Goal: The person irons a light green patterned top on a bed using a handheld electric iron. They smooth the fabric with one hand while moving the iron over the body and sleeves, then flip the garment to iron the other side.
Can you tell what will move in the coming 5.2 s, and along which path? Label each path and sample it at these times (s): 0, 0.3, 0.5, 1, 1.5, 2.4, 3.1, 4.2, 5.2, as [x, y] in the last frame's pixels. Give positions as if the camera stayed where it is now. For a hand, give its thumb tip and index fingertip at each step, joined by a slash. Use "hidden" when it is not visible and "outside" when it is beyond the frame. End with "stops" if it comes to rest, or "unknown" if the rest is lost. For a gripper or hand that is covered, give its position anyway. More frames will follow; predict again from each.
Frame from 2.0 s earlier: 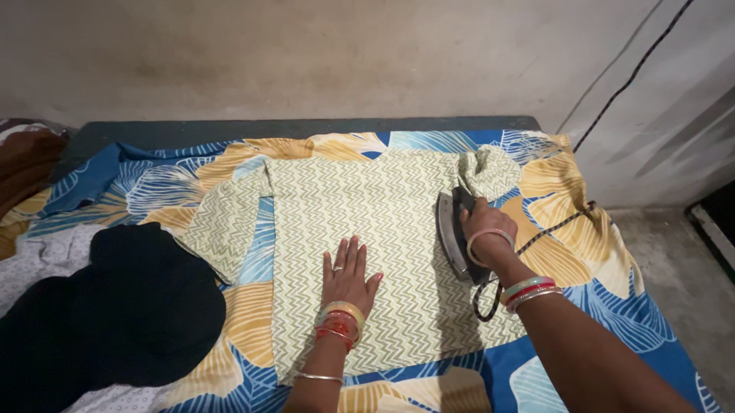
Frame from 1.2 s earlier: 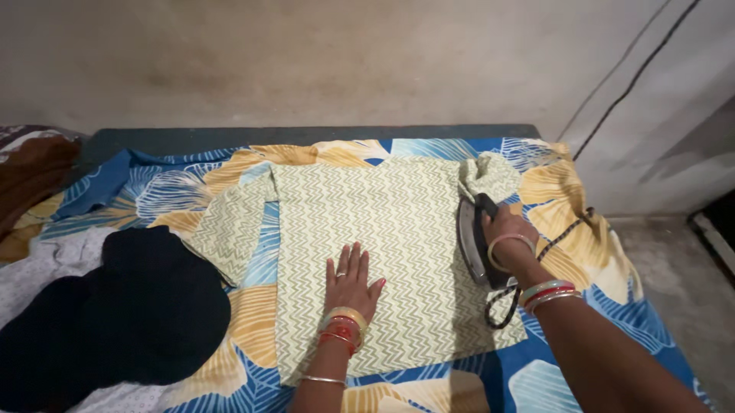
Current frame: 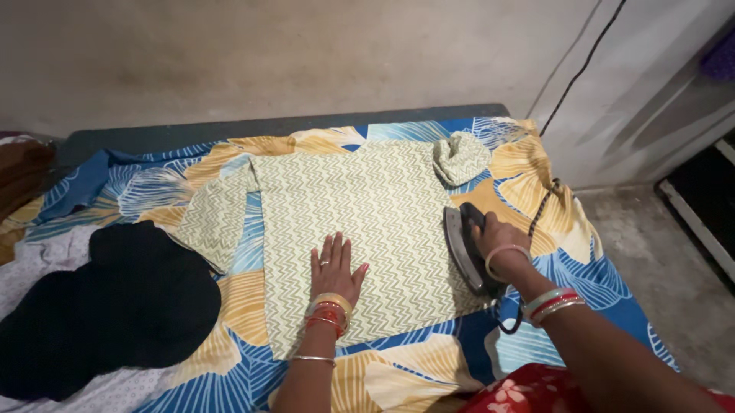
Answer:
black and silver electric iron: [471, 250] [462, 258] [455, 251] [439, 236] [424, 232] [352, 255] [406, 227] [446, 219] [449, 213]
left hand: [365, 265]/[346, 240] [365, 266]/[345, 241] [365, 267]/[344, 241] [361, 265]/[342, 241] [326, 253]/[302, 241] [273, 248]/[260, 249] [353, 262]/[329, 235] stops
right hand: [472, 226]/[490, 226] [461, 239]/[477, 232] [455, 233]/[468, 225] [436, 216]/[450, 211] [422, 214]/[434, 208] [347, 241]/[360, 231] [403, 204]/[417, 202] [448, 195]/[464, 197] [451, 190]/[467, 192]

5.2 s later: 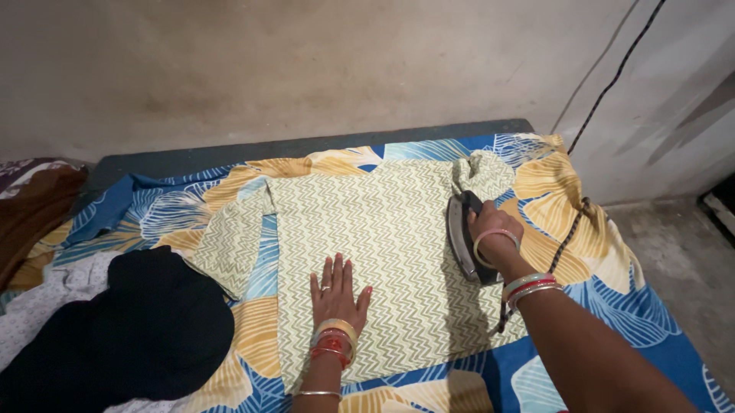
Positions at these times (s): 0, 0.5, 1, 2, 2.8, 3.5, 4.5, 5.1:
black and silver electric iron: [469, 236] [475, 251] [451, 255] [383, 272] [342, 279] [360, 277] [450, 245] [465, 239]
left hand: [369, 288]/[345, 262] [371, 289]/[348, 265] [369, 288]/[348, 264] [310, 281]/[286, 272] [276, 280]/[275, 274] [300, 278]/[285, 274] [371, 291]/[354, 264] [370, 289]/[354, 262]
right hand: [470, 213]/[487, 215] [475, 227]/[491, 229] [449, 231]/[466, 231] [376, 250]/[392, 246] [335, 261]/[350, 252] [352, 260]/[367, 252] [448, 224]/[465, 221] [467, 217]/[484, 217]

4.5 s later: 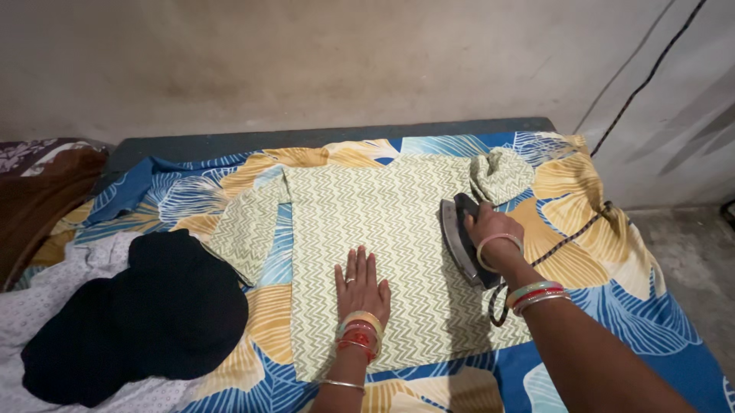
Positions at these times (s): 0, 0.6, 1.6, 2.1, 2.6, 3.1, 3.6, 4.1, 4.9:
black and silver electric iron: [466, 239] [482, 233] [483, 268] [443, 279] [411, 282] [417, 260] [463, 250] [478, 241] [498, 249]
left hand: [385, 282]/[369, 254] [384, 280]/[369, 253] [370, 275]/[348, 253] [361, 270]/[342, 255] [339, 259]/[322, 252] [383, 284]/[372, 255] [382, 286]/[372, 259] [381, 286]/[371, 259] [378, 284]/[365, 259]
right hand: [465, 218]/[483, 215] [486, 211]/[503, 212] [482, 248]/[496, 241] [441, 262]/[454, 253] [409, 266]/[423, 256] [416, 242]/[431, 234] [464, 226]/[481, 225] [480, 217]/[497, 218] [501, 225]/[517, 228]

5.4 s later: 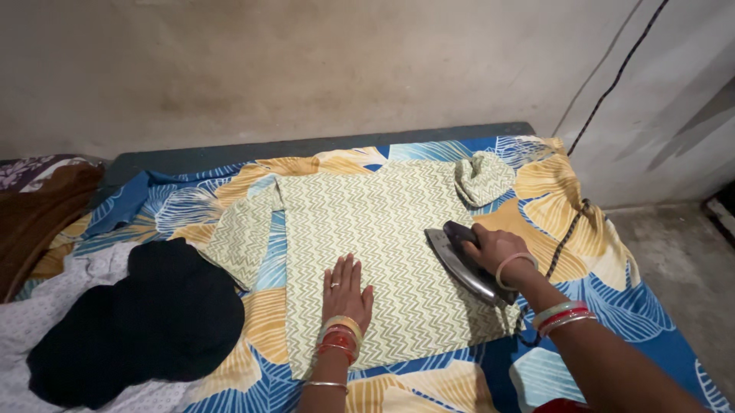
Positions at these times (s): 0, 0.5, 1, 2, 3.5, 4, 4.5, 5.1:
black and silver electric iron: [466, 264] [426, 273] [377, 285] [357, 289] [393, 274] [410, 267] [444, 255] [464, 258]
left hand: [370, 287]/[356, 262] [331, 279]/[312, 264] [283, 269]/[276, 264] [288, 271]/[279, 271] [354, 281]/[342, 261] [364, 285]/[343, 260] stops
right hand: [464, 245]/[477, 238] [424, 258]/[436, 249] [373, 271]/[385, 262] [352, 276]/[366, 267] [388, 256]/[404, 250] [406, 247]/[422, 244] [444, 232]/[460, 231] [464, 235]/[481, 235]

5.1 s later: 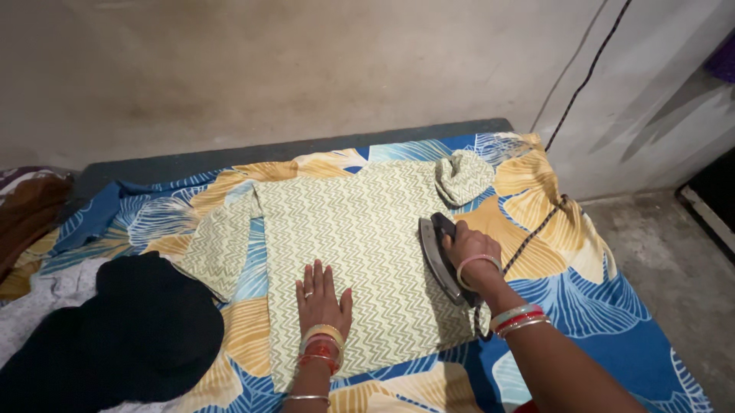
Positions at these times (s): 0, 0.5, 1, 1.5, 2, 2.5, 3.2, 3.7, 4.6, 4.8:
black and silver electric iron: [444, 259] [436, 266] [409, 269] [393, 269] [424, 265] [437, 258] [453, 251] [449, 243] [418, 246] [404, 250]
right hand: [443, 236]/[460, 235] [434, 243]/[450, 241] [406, 250]/[422, 245] [386, 250]/[401, 244] [420, 247]/[433, 238] [434, 236]/[451, 235] [452, 228]/[470, 228] [450, 220]/[466, 218] [416, 224]/[433, 220] [400, 228]/[416, 225]

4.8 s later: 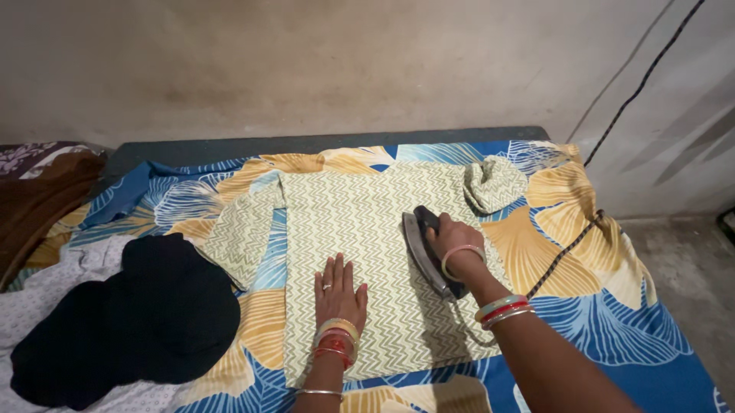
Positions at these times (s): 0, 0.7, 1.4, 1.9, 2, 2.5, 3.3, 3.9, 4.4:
black and silver electric iron: [431, 252] [387, 267] [363, 273] [335, 279] [330, 282] [325, 299] [363, 307] [410, 287] [446, 279]
left hand: [363, 286]/[347, 262] [338, 279]/[319, 263] [292, 282]/[280, 269] [242, 280]/[252, 274] [240, 280]/[251, 274] [233, 278]/[253, 270] [307, 265]/[298, 255] [369, 293]/[350, 265] [369, 294]/[350, 267]
right hand: [428, 230]/[444, 228] [383, 247]/[399, 243] [357, 255]/[374, 248] [327, 263]/[343, 254] [323, 265]/[339, 256] [317, 284]/[332, 275] [361, 293]/[376, 283] [407, 266]/[423, 260] [444, 257]/[461, 254]

